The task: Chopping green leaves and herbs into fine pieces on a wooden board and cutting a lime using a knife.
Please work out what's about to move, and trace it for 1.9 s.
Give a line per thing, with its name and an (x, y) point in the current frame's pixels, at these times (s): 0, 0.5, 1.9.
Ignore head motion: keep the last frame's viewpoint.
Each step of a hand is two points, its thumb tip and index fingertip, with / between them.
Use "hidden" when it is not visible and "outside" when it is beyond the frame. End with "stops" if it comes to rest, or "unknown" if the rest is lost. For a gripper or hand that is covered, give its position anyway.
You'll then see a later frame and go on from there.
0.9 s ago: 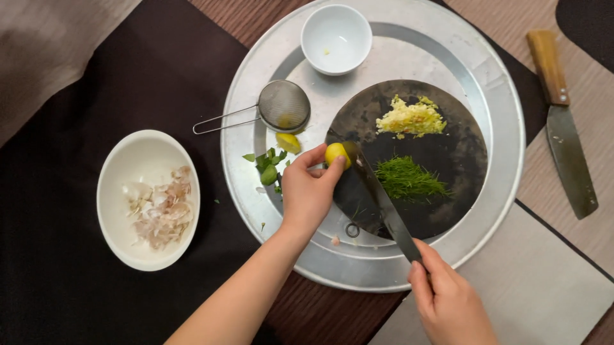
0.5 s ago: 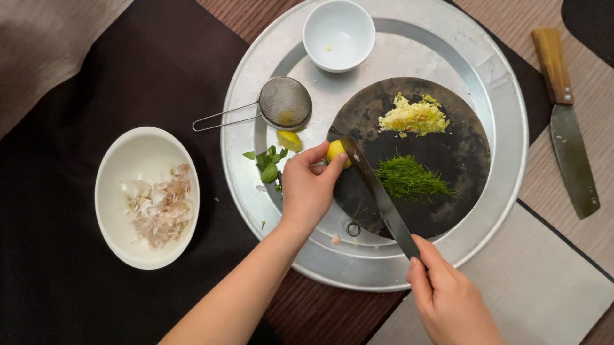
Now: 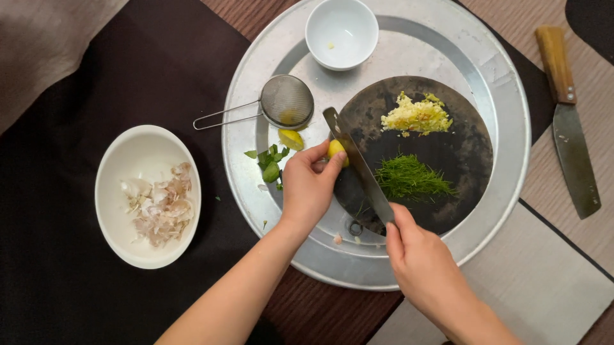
long kitchen knife with narrow blade: (368, 180) (364, 185) (508, 205)
yellow-green lime: (338, 152) (337, 151) (345, 173)
left hand: (343, 154)/(333, 141) (340, 157)/(329, 142) (355, 186)/(333, 172)
right hand: (392, 230)/(383, 215) (380, 233)/(375, 219) (493, 254)/(515, 230)

